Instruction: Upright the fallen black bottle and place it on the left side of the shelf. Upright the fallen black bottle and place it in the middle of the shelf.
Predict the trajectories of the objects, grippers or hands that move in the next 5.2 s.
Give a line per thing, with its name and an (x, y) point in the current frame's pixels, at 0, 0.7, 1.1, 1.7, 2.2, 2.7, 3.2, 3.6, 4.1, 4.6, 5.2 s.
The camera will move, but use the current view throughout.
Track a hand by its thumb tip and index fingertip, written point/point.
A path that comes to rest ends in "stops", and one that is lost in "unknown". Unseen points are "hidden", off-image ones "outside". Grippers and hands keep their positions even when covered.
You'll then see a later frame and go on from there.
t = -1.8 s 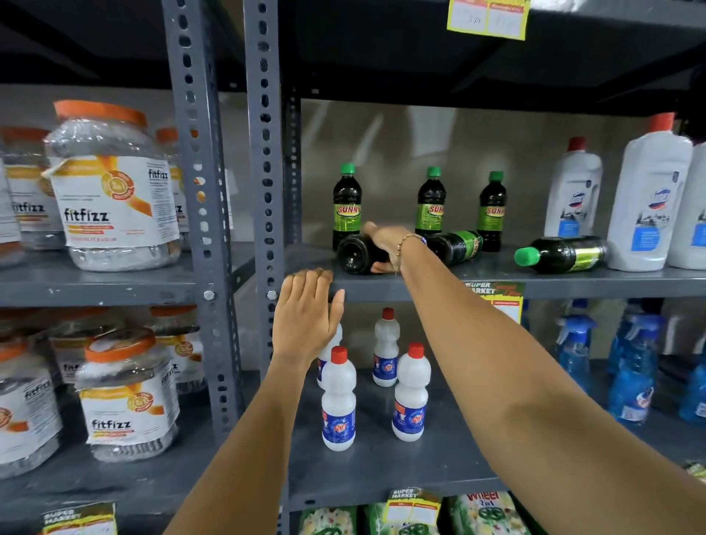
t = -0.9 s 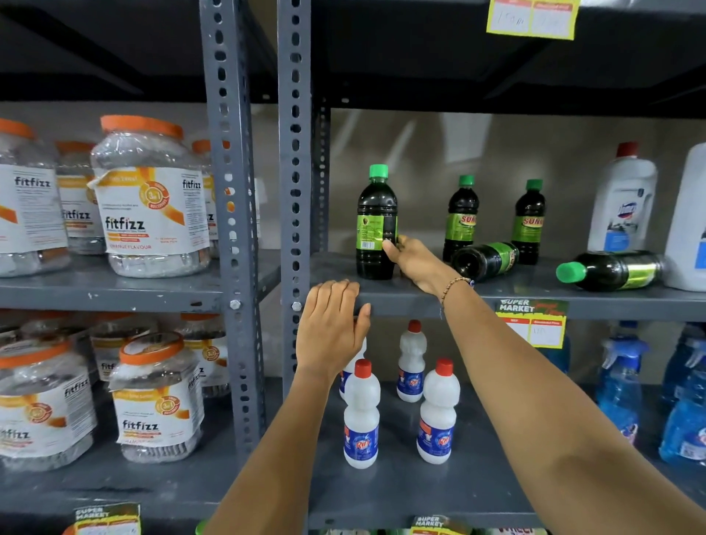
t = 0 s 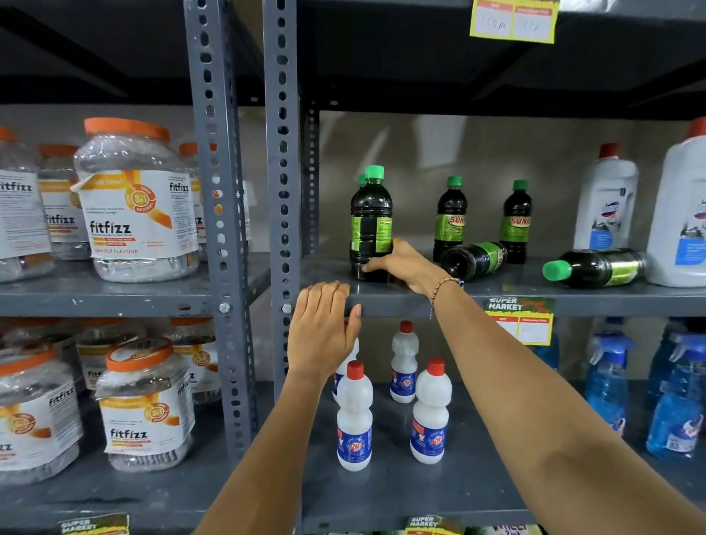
left hand: (354, 304)/(339, 289) (354, 303)/(340, 290) (354, 303)/(339, 289) (355, 304)/(340, 290) (358, 298)/(341, 297) (366, 263)/(357, 258) (371, 265)/(367, 257) (375, 269)/(364, 259) (377, 271)/(361, 261) (435, 260)/(426, 275) (449, 296)/(429, 295)
right hand: (359, 271)/(358, 256) (354, 276)/(371, 255) (348, 276)/(374, 256) (353, 272)/(384, 252) (356, 273)/(386, 253) (384, 267)/(389, 253) (389, 268)/(391, 254) (392, 270)/(393, 255) (394, 271)/(392, 257) (476, 219)/(486, 245) (455, 229)/(482, 240)

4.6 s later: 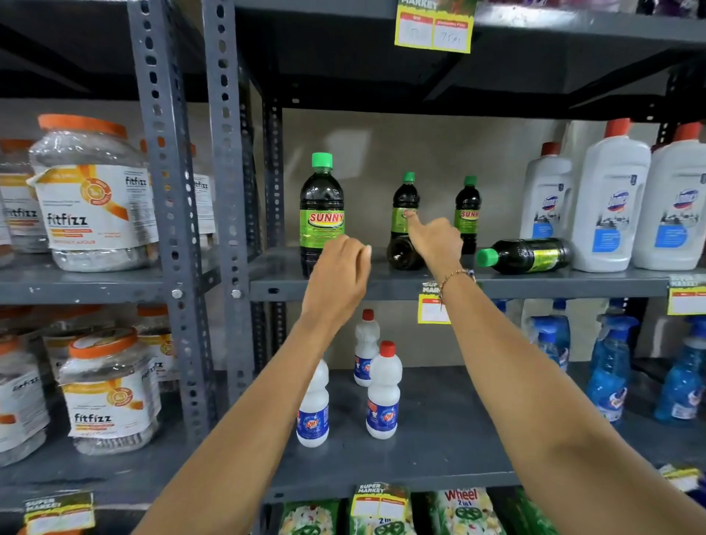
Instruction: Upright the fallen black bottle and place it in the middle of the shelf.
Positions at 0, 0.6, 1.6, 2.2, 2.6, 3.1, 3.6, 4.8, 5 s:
black Sunny bottle with green cap: (405, 253) (420, 251) (426, 221) stops
left hand: (365, 248)/(360, 261) (387, 281)/(371, 281) (390, 273)/(376, 284) (388, 275)/(377, 279) (388, 277)/(376, 281) (387, 279)/(376, 282) (388, 279)/(376, 282) (408, 249)/(388, 246) (426, 250)/(414, 249)
right hand: (413, 211)/(426, 235) (398, 220)/(428, 231) (419, 248)/(433, 234) (423, 255)/(459, 234) (414, 254)/(442, 236) (416, 261)/(433, 247) (414, 265)/(435, 247) (426, 258)/(429, 245) (427, 256)/(425, 247)

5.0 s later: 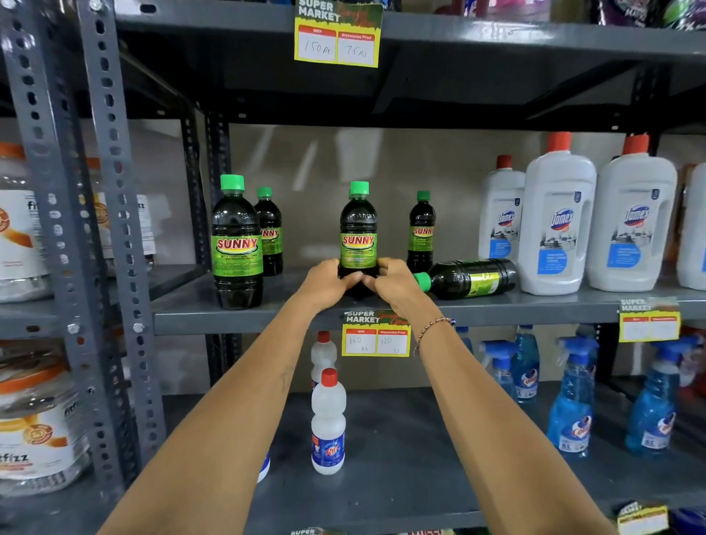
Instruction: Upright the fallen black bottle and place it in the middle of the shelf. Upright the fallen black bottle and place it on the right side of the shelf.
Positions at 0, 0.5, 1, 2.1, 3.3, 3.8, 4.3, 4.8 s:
black Sunny bottle with green cap: (469, 279) (469, 279) (469, 279) (462, 279) (447, 242) stops
left hand: (359, 275)/(351, 272) (357, 281)/(341, 265) (362, 286)/(344, 270) (433, 313)/(413, 311) (431, 302)/(414, 309) stops
right hand: (362, 281)/(364, 270) (368, 288)/(365, 273) (375, 290)/(372, 273) (488, 289)/(471, 248) (436, 252)/(456, 244) (432, 282)/(442, 263) (438, 285)/(439, 268) (435, 291)/(440, 271)

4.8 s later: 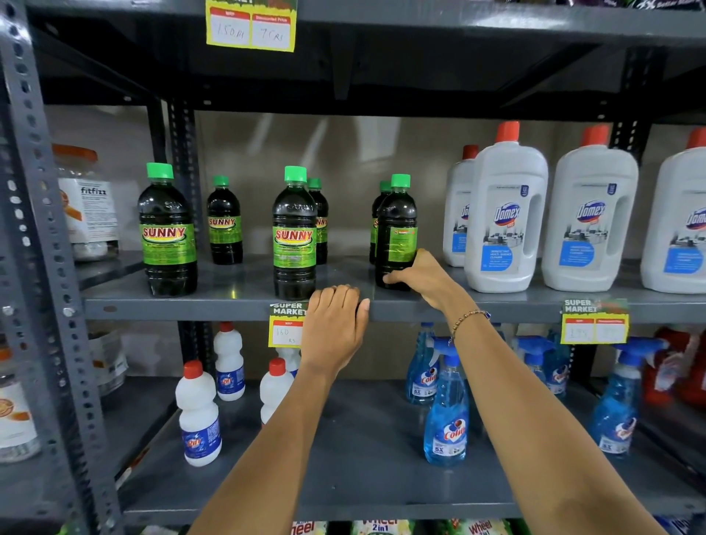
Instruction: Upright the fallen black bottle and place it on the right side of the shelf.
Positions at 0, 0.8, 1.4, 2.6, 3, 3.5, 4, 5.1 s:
left hand: (361, 298)/(351, 300) (360, 299)/(350, 300) (361, 299)/(351, 299) (390, 273)/(367, 269) (390, 274)/(380, 265) (395, 279)/(380, 266) (380, 272)/(366, 260) (289, 285)/(281, 269)
right hand: (375, 284)/(388, 264) (373, 284)/(395, 261) (383, 286)/(385, 266) (401, 273)/(411, 252) (402, 274)/(409, 256) (408, 277)/(415, 258) (416, 263)/(422, 256) (308, 286)/(317, 269)

